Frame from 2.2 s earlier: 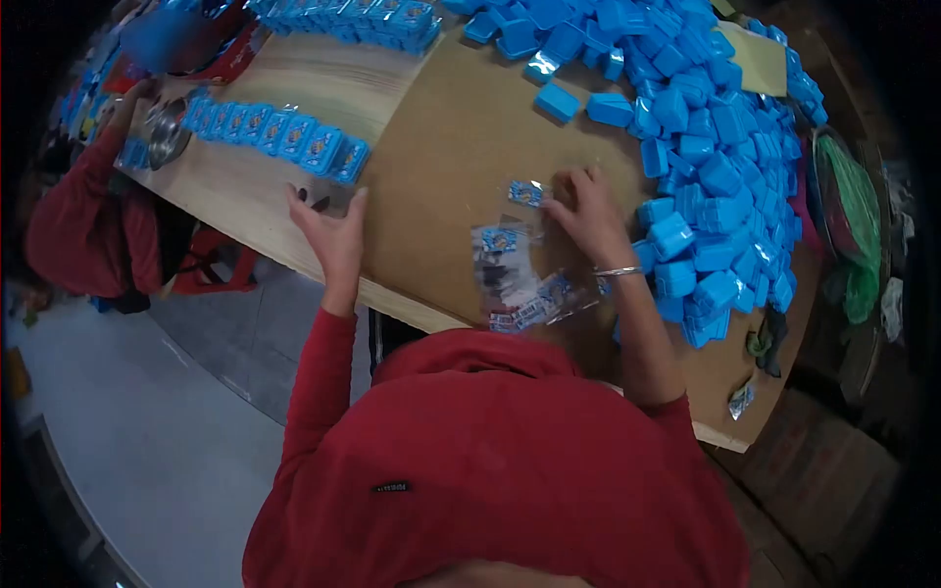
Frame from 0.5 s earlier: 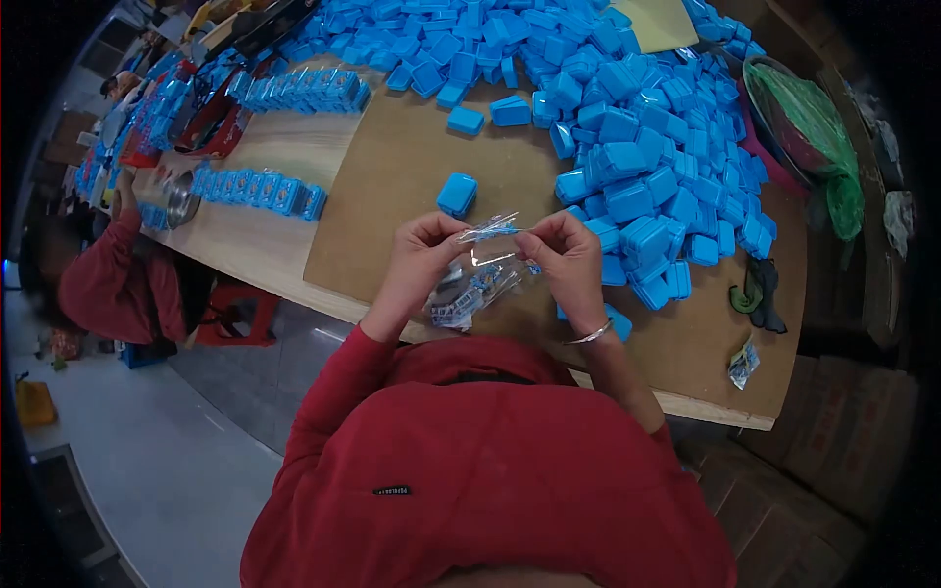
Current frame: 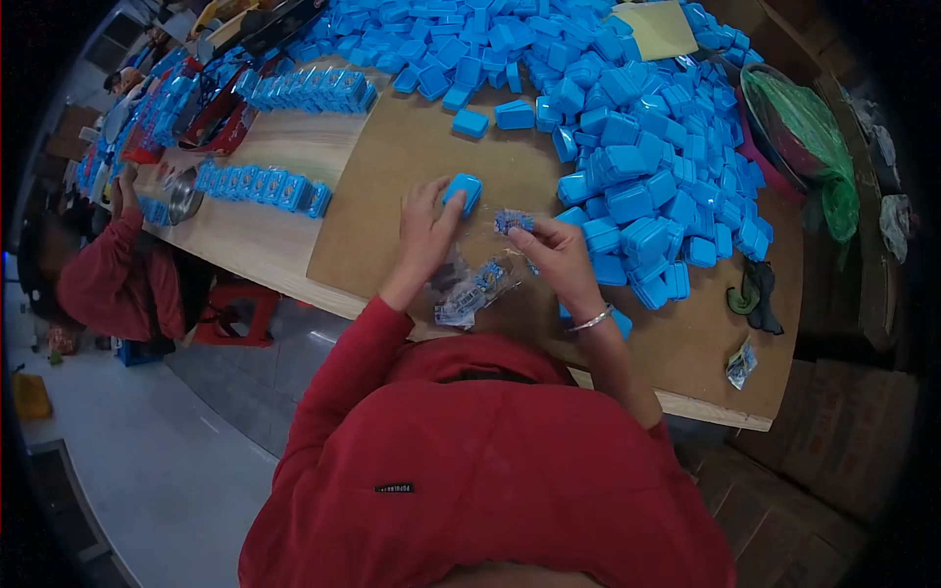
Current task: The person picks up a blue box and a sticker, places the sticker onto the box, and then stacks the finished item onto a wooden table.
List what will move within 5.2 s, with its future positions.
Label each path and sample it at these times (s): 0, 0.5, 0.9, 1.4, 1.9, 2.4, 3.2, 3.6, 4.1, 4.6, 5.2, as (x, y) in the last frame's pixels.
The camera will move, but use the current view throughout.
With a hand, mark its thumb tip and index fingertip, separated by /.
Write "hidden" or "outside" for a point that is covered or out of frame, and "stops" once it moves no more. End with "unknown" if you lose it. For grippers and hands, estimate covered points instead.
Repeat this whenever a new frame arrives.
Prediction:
blue plastic box: (462, 194) (486, 223) (476, 221) (470, 232) (471, 240) (479, 243) (496, 246) (468, 244) (256, 272) (210, 260) (202, 256)
clear printed label sleeve: (513, 223) (516, 217) (519, 226) (517, 227) (522, 226) (510, 236) (499, 244) (472, 244) (257, 271) (211, 260) (202, 256)
left hand: (456, 196)/(445, 178) (489, 238)/(464, 214) (471, 227)/(466, 215) (458, 238)/(458, 218) (462, 256)/(459, 225) (474, 265)/(465, 228) (492, 258)/(488, 223) (463, 256)/(459, 230) (250, 273)/(254, 275) (201, 261)/(202, 267) (206, 271)/(203, 259)
right hand: (512, 235)/(505, 230) (513, 225)/(514, 212) (516, 244)/(518, 230) (514, 238)/(508, 226) (518, 234)/(508, 228) (513, 237)/(507, 234) (479, 272)/(521, 183) (464, 283)/(493, 191) (460, 270)/(458, 212) (461, 260)/(454, 219) (471, 232)/(472, 219)

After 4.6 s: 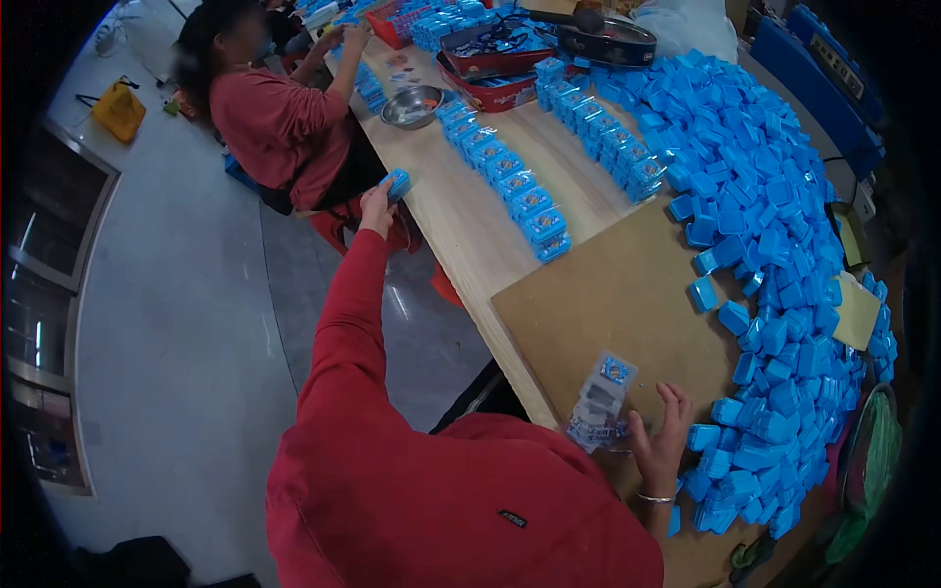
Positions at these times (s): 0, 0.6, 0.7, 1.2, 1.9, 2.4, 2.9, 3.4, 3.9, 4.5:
blue plastic box: hidden hidden hidden hidden hidden hidden (775, 423) (727, 424) (714, 440) (710, 450)
clear printed label sleeve: hidden hidden hidden (626, 376) (667, 366) (711, 415) (742, 492) (745, 465) (744, 475) (730, 474)
left hand: (388, 178)/(383, 181) (384, 188)/(389, 175) (388, 167)/(387, 171) (499, 240)/(493, 217) (629, 339)/(639, 300) (697, 406)/(692, 406) (773, 439)/(777, 392) (717, 442)/(732, 407) (707, 448)/(723, 415) (696, 465)/(720, 431)
right hand: (638, 417)/(662, 387) (653, 394)/(660, 384) (650, 382)/(657, 374) (644, 385)/(651, 386) (676, 375)/(683, 366) (715, 432)/(719, 428) (735, 509)/(739, 507) (735, 481)/(744, 472) (730, 487)/(737, 469) (714, 488)/(722, 474)

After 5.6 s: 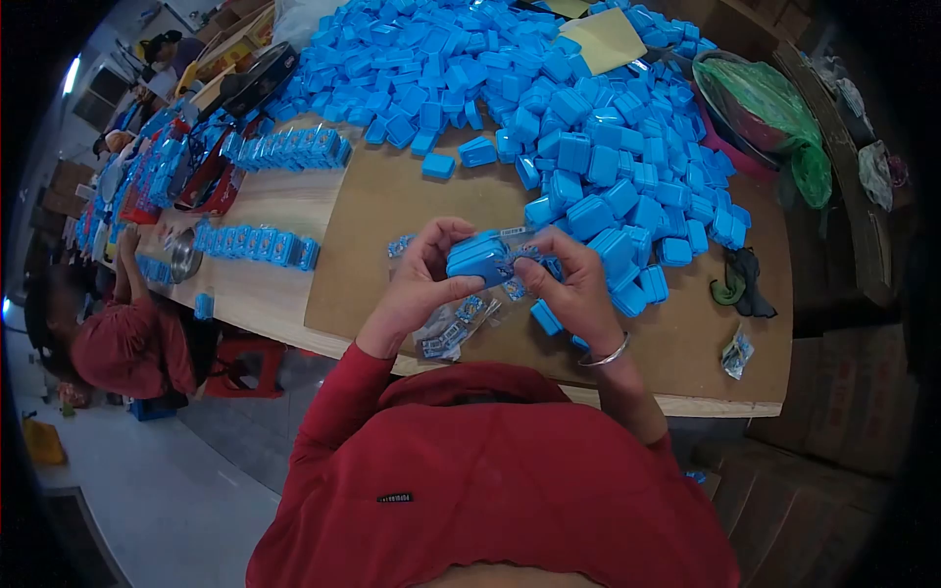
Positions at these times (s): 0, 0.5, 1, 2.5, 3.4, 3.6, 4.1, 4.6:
blue plastic box: (476, 259) (470, 255) (466, 260) (216, 307) stops
clear printed label sleeve: (513, 253) (484, 249) (469, 260) (216, 307) stops
clear printed label sleeve: hidden hidden hidden (436, 238) (425, 240) (433, 234) (453, 250) (604, 309)
left hand: (479, 285)/(471, 234) (478, 254)/(475, 230) (460, 276)/(451, 246) (222, 316)/(204, 306) (328, 274)/(319, 253) (413, 243)/(416, 236) (444, 250)/(435, 259) (593, 271)/(579, 246)
right hand: (515, 274)/(524, 264) (464, 285)/(503, 196) (461, 292)/(490, 206) (452, 245)/(449, 225) (437, 239)/(440, 233) (445, 239)/(448, 232) (467, 251)/(471, 243) (613, 316)/(616, 307)

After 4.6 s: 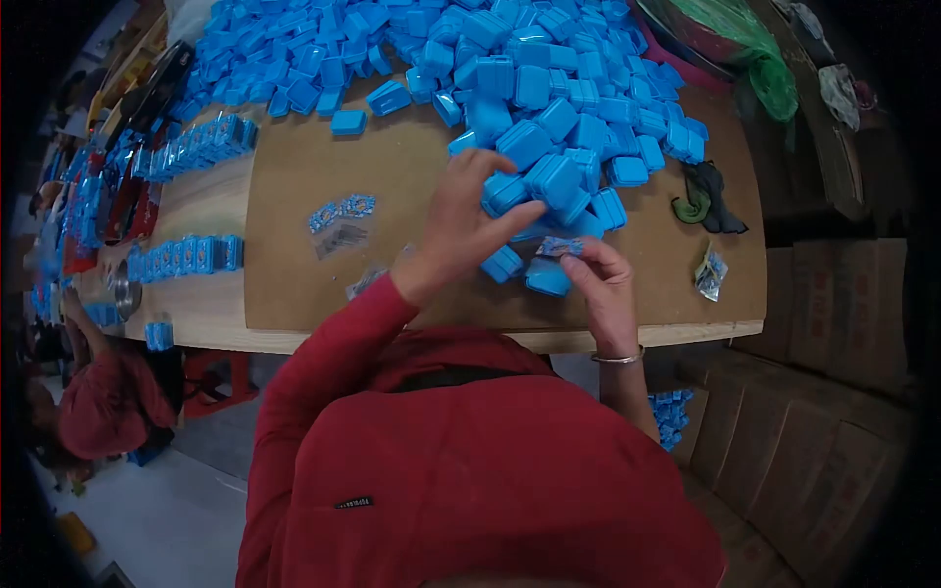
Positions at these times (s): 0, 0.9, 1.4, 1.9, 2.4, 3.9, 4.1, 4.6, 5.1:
blue plastic box: (504, 193) (512, 190) (481, 208) (475, 228) (470, 232) (275, 301) (201, 324) (166, 334) (174, 337)
clear printed label sleeve: (556, 250) (560, 196) (547, 198) (531, 212) (499, 225) (275, 301) (201, 324) (166, 334) (174, 337)
left hand: (534, 208)/(512, 182) (525, 210)/(502, 178) (483, 225)/(463, 178) (473, 259)/(466, 203) (473, 259)/(467, 192) (285, 311)/(258, 300) (211, 325)/(193, 328) (174, 337)/(164, 339) (317, 232)/(304, 212)
right hand: (567, 256)/(569, 246) (587, 209)/(591, 202) (545, 223)/(543, 208) (530, 235)/(520, 222) (513, 233)/(514, 217) (372, 202)/(380, 195) (375, 204)/(386, 197) (377, 205)/(385, 200) (364, 206)/(365, 191)

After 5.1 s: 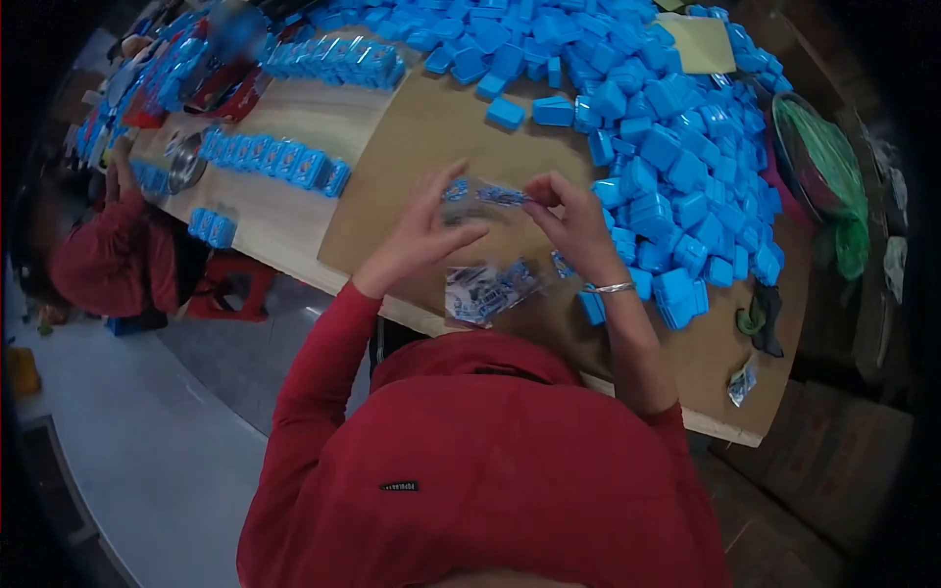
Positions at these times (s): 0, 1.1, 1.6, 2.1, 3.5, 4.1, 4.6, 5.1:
blue plastic box: hidden (626, 234) (607, 246) (594, 277) (586, 270) (368, 242) (234, 237) (238, 243)
clear printed label sleeve: (504, 200) (620, 322) (649, 268) (631, 276) (581, 269) (370, 241) (234, 237) (238, 243)
clear printed label sleeve: hidden hidden hidden hidden hidden hidden (452, 196) (479, 211)
left hand: (476, 209)/(470, 184) (610, 331)/(608, 317) (599, 252)/(585, 229) (578, 288)/(575, 253) (584, 281)/(575, 242) (374, 254)/(349, 231) (243, 244)/(224, 239) (454, 213)/(457, 202)
right hand: (526, 206)/(532, 193) (633, 326)/(633, 323) (651, 291)/(658, 278) (631, 292)/(625, 288) (560, 303)/(638, 226) (462, 188)/(471, 180) (468, 191)/(472, 181) (489, 209)/(499, 200)

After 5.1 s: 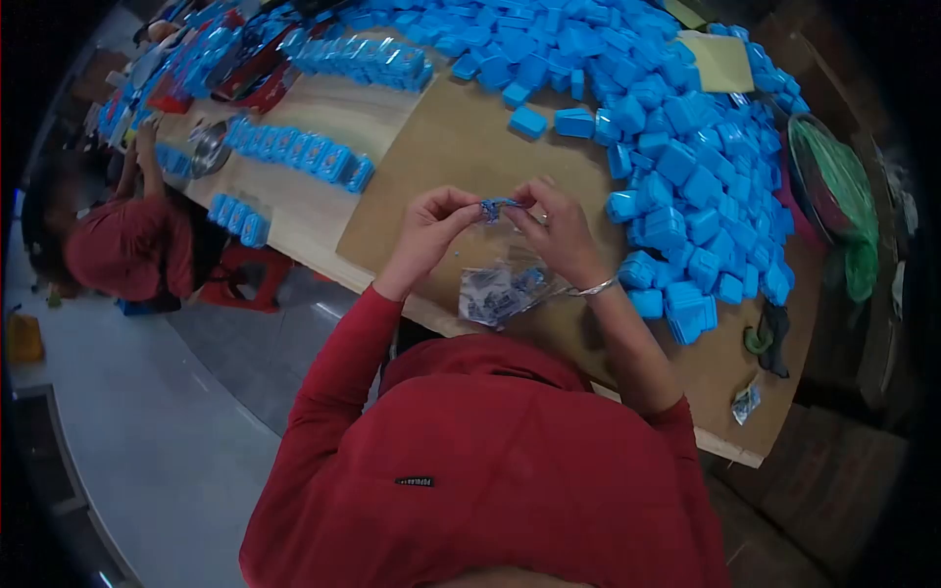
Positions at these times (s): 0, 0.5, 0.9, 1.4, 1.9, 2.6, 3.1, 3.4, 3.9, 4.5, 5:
blue plastic box: (616, 313) (616, 313) (616, 313) (621, 315) (602, 342) (580, 352) (589, 301) (589, 311) (591, 318) stops
clear printed label sleeve: (498, 213) (633, 318) (623, 339) (646, 351) (645, 334) (651, 343) (626, 339) (640, 334) (645, 334) stops
clear printed label sleeve: (489, 208) (512, 212) (509, 220) stops
left hand: (475, 214)/(478, 203) (542, 240)/(537, 201) (614, 347)/(595, 340) (624, 318)/(627, 297) (585, 363)/(595, 350) (574, 360)/(590, 337) (598, 323)/(592, 287) (596, 333)/(595, 296) (595, 346)/(601, 303) stops
right hand: (508, 211)/(518, 203) (639, 314)/(642, 316) (633, 347)/(637, 353) (654, 364)/(658, 360) (642, 337)/(656, 332) (648, 350)/(649, 340) (622, 359)/(625, 344) (628, 353)/(631, 334) (637, 345)/(637, 329) (627, 352)/(630, 337) (640, 352)/(644, 340)

